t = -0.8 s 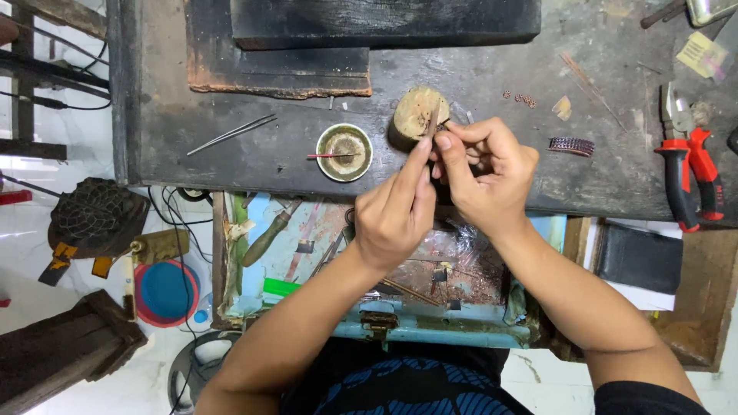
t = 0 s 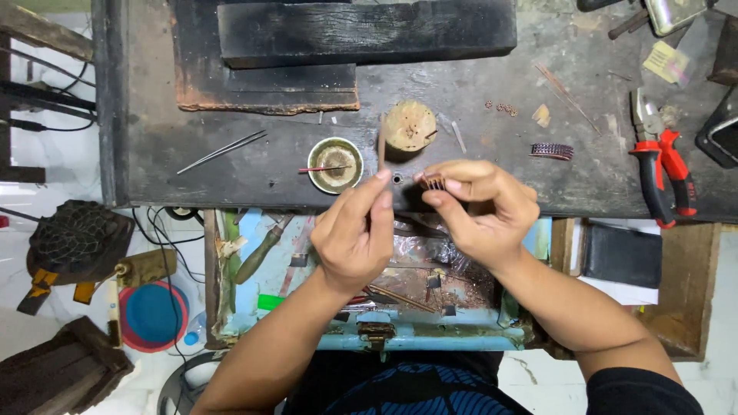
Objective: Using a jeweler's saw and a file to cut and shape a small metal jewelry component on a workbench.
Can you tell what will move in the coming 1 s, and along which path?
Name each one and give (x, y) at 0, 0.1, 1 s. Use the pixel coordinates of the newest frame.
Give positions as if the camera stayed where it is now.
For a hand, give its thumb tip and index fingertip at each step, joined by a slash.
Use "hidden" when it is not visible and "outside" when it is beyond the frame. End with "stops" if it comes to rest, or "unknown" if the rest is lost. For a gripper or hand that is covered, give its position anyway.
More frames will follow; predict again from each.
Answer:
small patterned copper ring piece: (434, 182) (437, 187) (453, 150)
left hand: (386, 189)/(391, 173) (390, 196)/(393, 178) (340, 307)/(344, 303)
right hand: (429, 188)/(442, 192) (422, 195)/(446, 204) (462, 159)/(471, 137)

